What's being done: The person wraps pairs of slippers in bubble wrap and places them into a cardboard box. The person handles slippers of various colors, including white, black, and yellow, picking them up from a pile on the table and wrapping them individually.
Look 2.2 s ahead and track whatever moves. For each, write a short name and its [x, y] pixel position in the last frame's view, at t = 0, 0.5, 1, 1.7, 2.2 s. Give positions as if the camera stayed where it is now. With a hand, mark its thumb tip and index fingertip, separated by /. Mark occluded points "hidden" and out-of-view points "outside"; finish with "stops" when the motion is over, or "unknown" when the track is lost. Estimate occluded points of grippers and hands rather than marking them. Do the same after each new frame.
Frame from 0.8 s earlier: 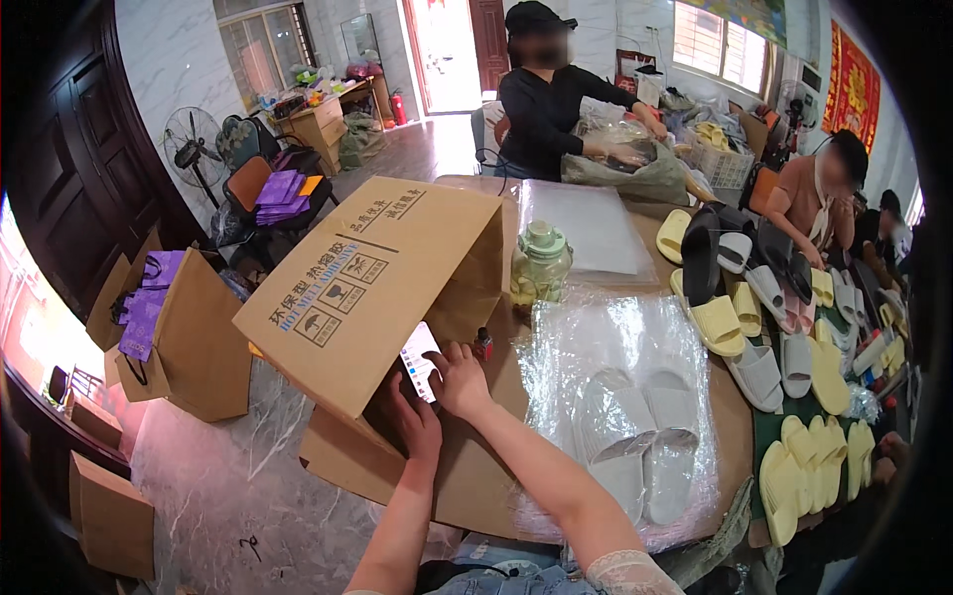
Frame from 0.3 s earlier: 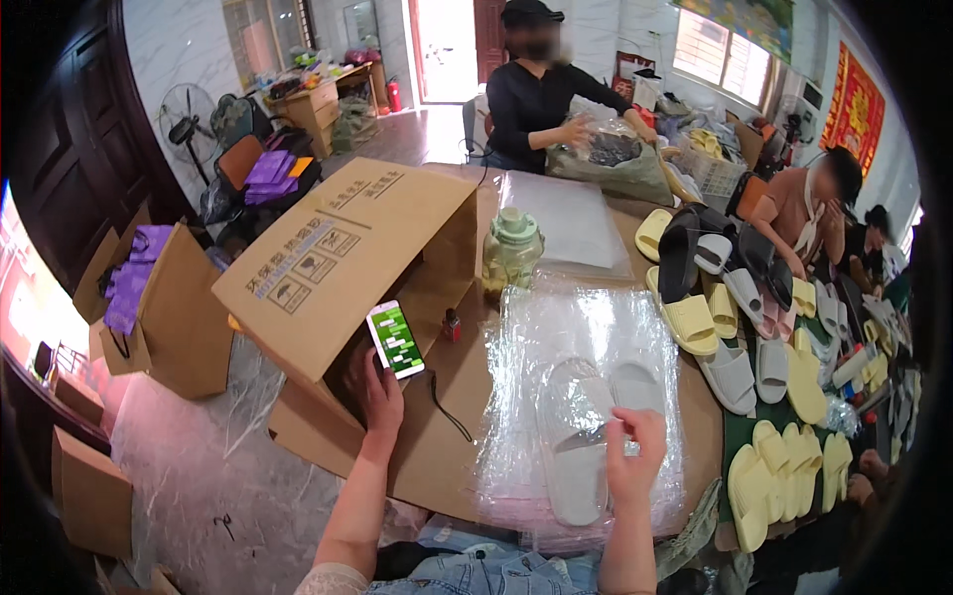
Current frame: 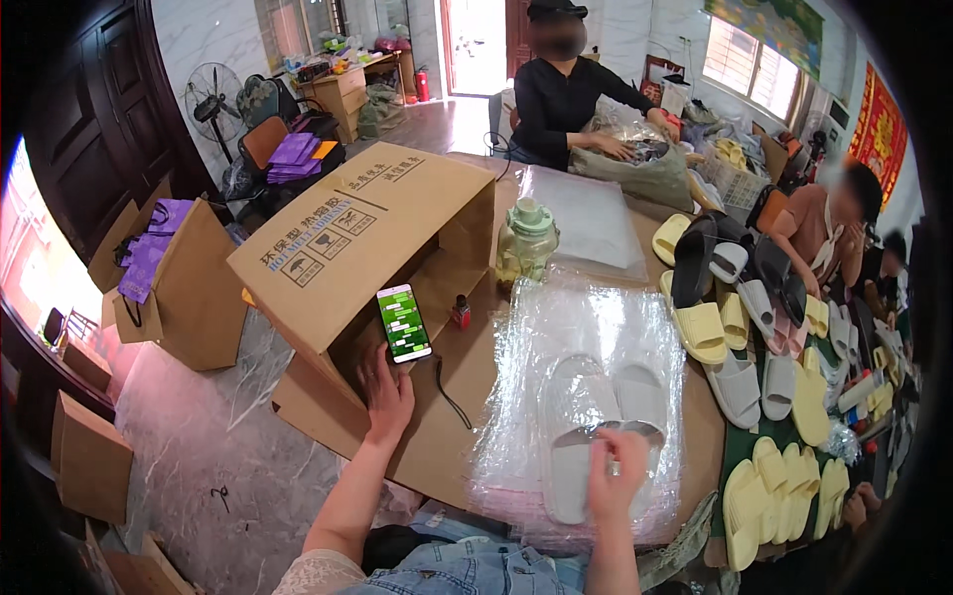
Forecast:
right hand: [593, 445]/[597, 434] [418, 383]/[406, 354] [422, 376]/[414, 351] [415, 364]/[404, 342] [411, 362]/[403, 345]

